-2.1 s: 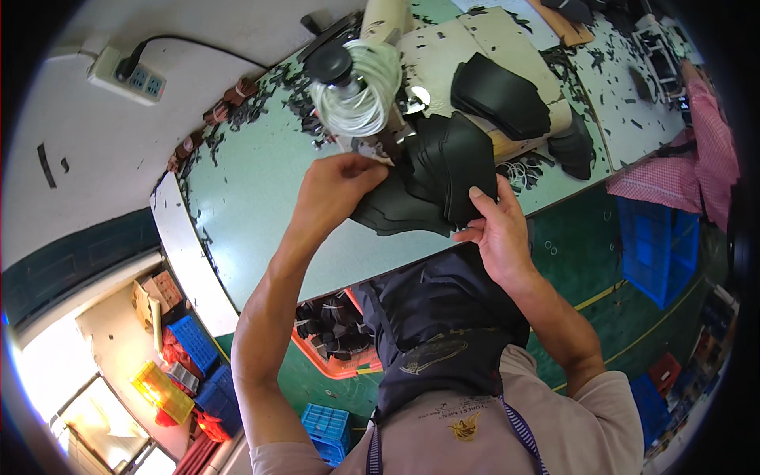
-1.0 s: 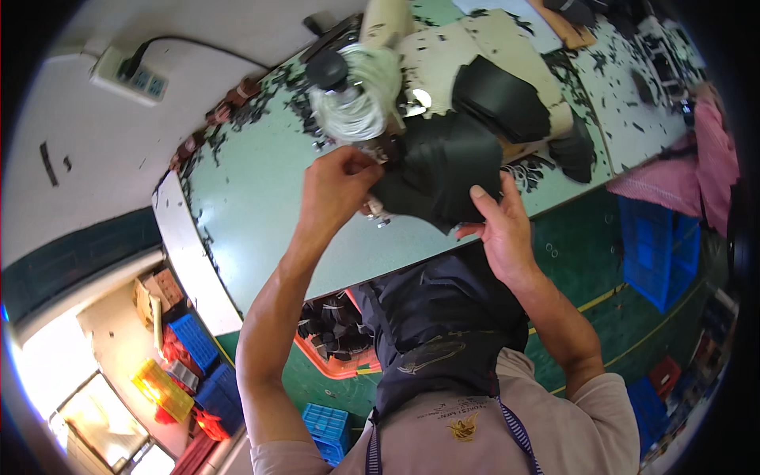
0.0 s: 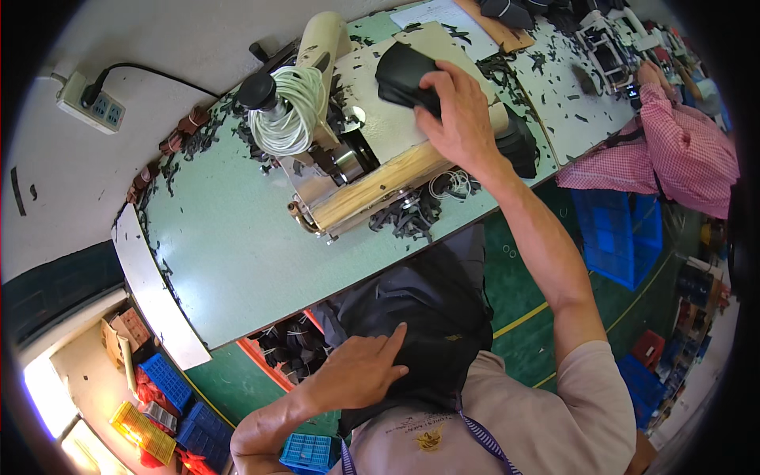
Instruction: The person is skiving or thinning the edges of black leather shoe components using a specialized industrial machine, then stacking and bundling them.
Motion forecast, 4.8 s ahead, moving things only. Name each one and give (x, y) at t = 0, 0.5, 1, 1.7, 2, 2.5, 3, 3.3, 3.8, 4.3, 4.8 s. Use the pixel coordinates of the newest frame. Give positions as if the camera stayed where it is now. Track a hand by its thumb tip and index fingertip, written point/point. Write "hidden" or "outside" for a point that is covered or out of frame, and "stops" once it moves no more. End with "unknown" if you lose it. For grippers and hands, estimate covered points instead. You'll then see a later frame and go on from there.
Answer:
stack of black leather pieces: (410, 75) (423, 67) stops
small stack of black leather pieces: hidden (340, 255) (326, 216) (329, 218) (327, 228) (327, 224) (326, 222) (341, 208) (343, 206) (346, 203) (351, 199)
left hand: (402, 374)/(404, 332) (332, 244)/(325, 237) (321, 195)/(316, 193) (329, 186)/(325, 181) (314, 208)/(309, 207) (314, 202)/(315, 199) (308, 203)/(306, 197) (325, 192)/(321, 188) (323, 187)/(319, 181) (320, 190)/(316, 186) (318, 193)/(315, 181)
right hand: (421, 113)/(429, 86) (397, 160)/(394, 145) (385, 169)/(362, 136) (396, 175)/(385, 167) (402, 162)/(391, 154) (398, 160)/(380, 151) (407, 160)/(387, 151) (397, 163)/(371, 156) (401, 169)/(377, 163) (398, 167)/(369, 160) (403, 162)/(370, 154)

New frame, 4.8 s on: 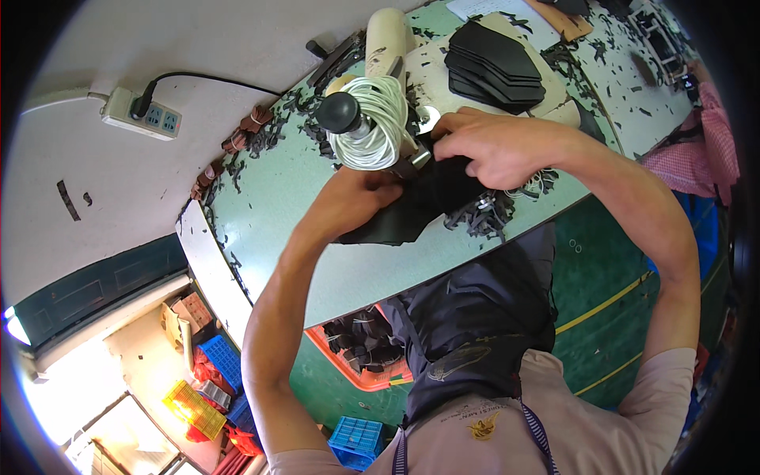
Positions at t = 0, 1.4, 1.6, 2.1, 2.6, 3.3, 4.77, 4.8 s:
stack of black leather pieces: (495, 62) (495, 62) (495, 62) (467, 56) (497, 86) (503, 87) (463, 298) (463, 302)
pile of black leather pieces: (489, 91) (489, 91) (489, 91) (485, 71) hidden hidden hidden hidden
small stack of black leather pieces: (427, 197) (447, 180) (461, 148) (496, 117) hidden hidden hidden hidden
fanned stack of black leather pieces: (590, 123) (590, 123) (590, 123) (590, 123) (590, 123) (564, 116) hidden hidden
left hand: (395, 192)/(391, 179) (399, 193)/(390, 187) (444, 217)/(439, 211) (498, 81)/(474, 74) (491, 117)/(481, 60) (490, 116)/(481, 61) (437, 252)/(475, 251) (429, 254)/(474, 254)
right hand: (482, 164)/(447, 153) (482, 167)/(447, 160) (492, 134)/(462, 112) (490, 74)/(488, 60) (503, 64)/(500, 49) (566, 95)/(580, 115) (503, 298)/(494, 310) (497, 311)/(486, 322)

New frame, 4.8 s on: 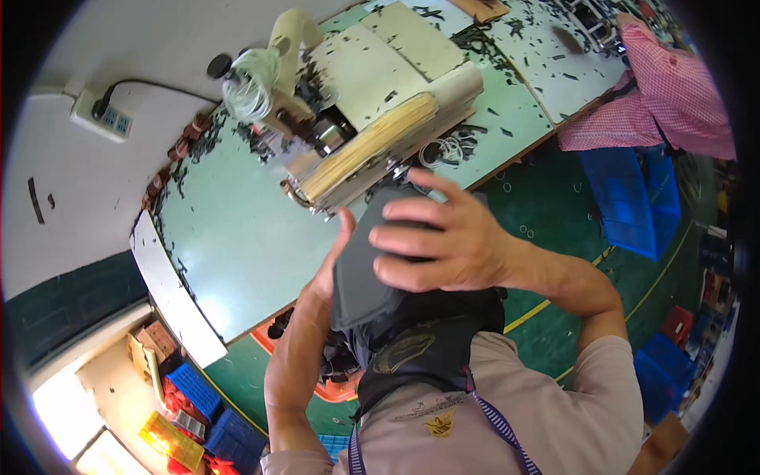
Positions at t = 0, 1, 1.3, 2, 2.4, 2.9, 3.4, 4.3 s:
stack of black leather pieces: (378, 255) (382, 353) (323, 292) (315, 321) (288, 294) (395, 345) (380, 292) (347, 321)
white rubber band: hidden (432, 156) (428, 169) (407, 226) (351, 287) (384, 294) (402, 283) (338, 337)
left hand: (340, 214)/(395, 220) (365, 388)/(378, 335) (310, 357)/(333, 289) (348, 381)/(342, 287) (294, 317)/(307, 275) (355, 394)/(392, 331) (391, 328)/(359, 256) (361, 334)/(332, 307)
right hand: (413, 257)/(394, 262) (440, 166)/(442, 163) (413, 203)/(415, 201) (477, 203)/(408, 224) (447, 310)/(448, 289) (357, 266)/(380, 266) (501, 332)/(414, 211) (368, 390)/(316, 369)

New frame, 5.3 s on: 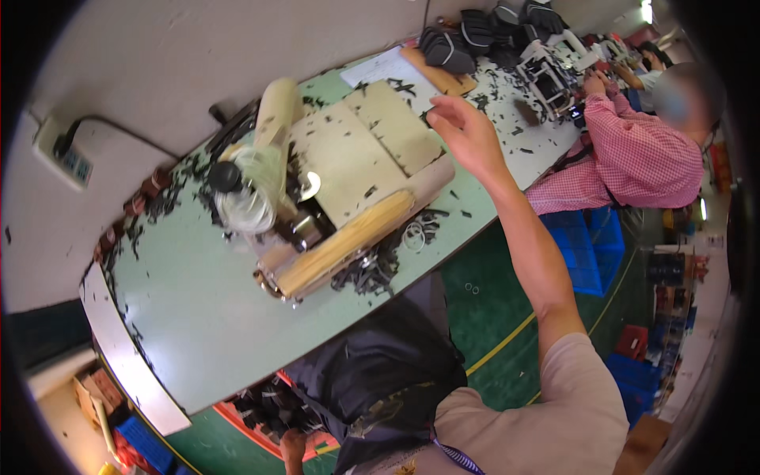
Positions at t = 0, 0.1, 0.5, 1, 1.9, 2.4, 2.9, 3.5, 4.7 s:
thick bundle of dark leather pieces: (446, 51) (446, 51) (434, 48) (444, 53) (326, 401) (324, 414) (326, 410) stops
white rubber band: (450, 50) (450, 50) (429, 34) (441, 63) (332, 433) (318, 435) (323, 430) (332, 421) (328, 425)
left hand: (305, 436)/(298, 433) (299, 438)/(293, 433) (298, 452)/(297, 443) (288, 435)/(288, 431) (319, 419)/(329, 370) (306, 418)/(335, 386) (302, 413)/(332, 387) (302, 416)/(320, 387) (300, 404)/(332, 385)
right hand: (430, 120)/(433, 104) (430, 96)/(436, 79) (445, 63)/(445, 35) (452, 74)/(453, 30) (365, 383)/(360, 380) (355, 385)/(356, 386) (357, 387)/(360, 383) (358, 396)/(365, 392) (361, 392)/(357, 387)

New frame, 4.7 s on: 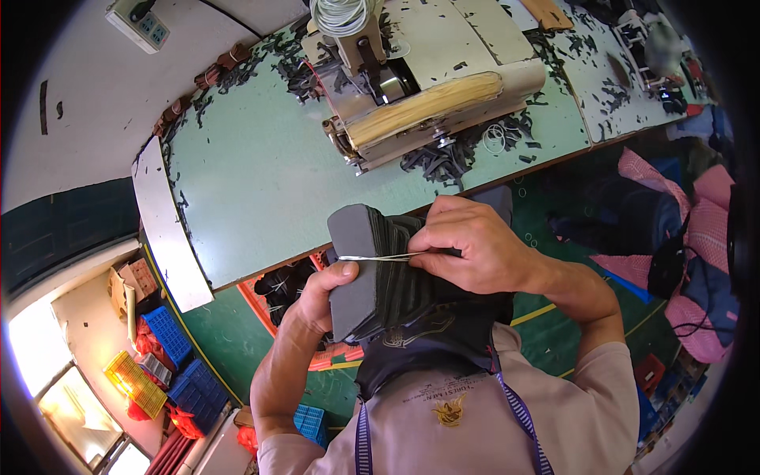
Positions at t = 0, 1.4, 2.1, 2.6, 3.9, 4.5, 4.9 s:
thick bundle of dark leather pieces: (378, 271) (376, 245) (294, 209) (277, 221) (250, 250) stops
white rubber band: (380, 258) (498, 133) hidden hidden hidden hidden hidden
left hand: (345, 264)/(385, 259) (326, 260)/(359, 234) (301, 242)/(260, 231) (303, 221)/(248, 206) (268, 253)/(225, 248) (274, 246)/(218, 248) (263, 251)/(217, 249)
right hand: (418, 263)/(417, 253) (489, 144)/(493, 144) (294, 223)/(321, 161) (292, 209)/(298, 202) (245, 225)/(241, 208) (256, 242)/(268, 228) (268, 225)/(262, 208)

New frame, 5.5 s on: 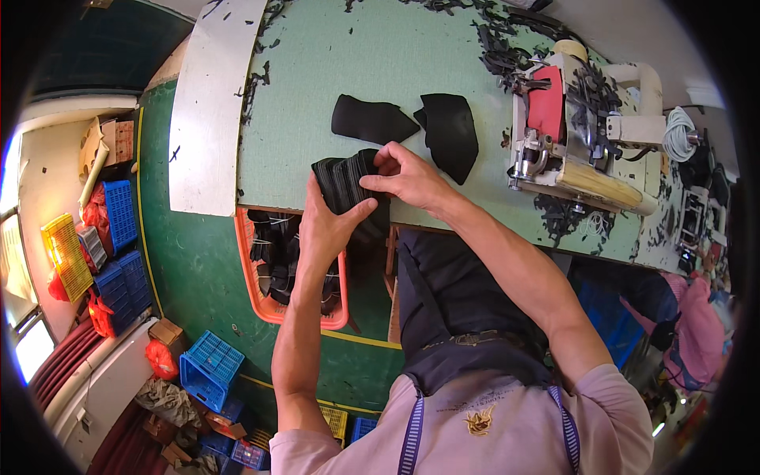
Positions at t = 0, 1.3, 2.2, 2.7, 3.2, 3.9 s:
thick bundle of dark leather pieces: (351, 185) (358, 195) (336, 190) (359, 187) (373, 177) (334, 188)
left hand: (373, 203)/(317, 175) (364, 196)/(346, 187) (350, 195)/(330, 180) (364, 190)/(354, 180) (388, 194)/(369, 180) (338, 190)/(333, 185)
right hand: (363, 183)/(379, 169) (420, 146)/(441, 119) (346, 176)/(374, 143) (393, 175)/(390, 166) (372, 186)/(395, 162) (356, 139)/(387, 106)

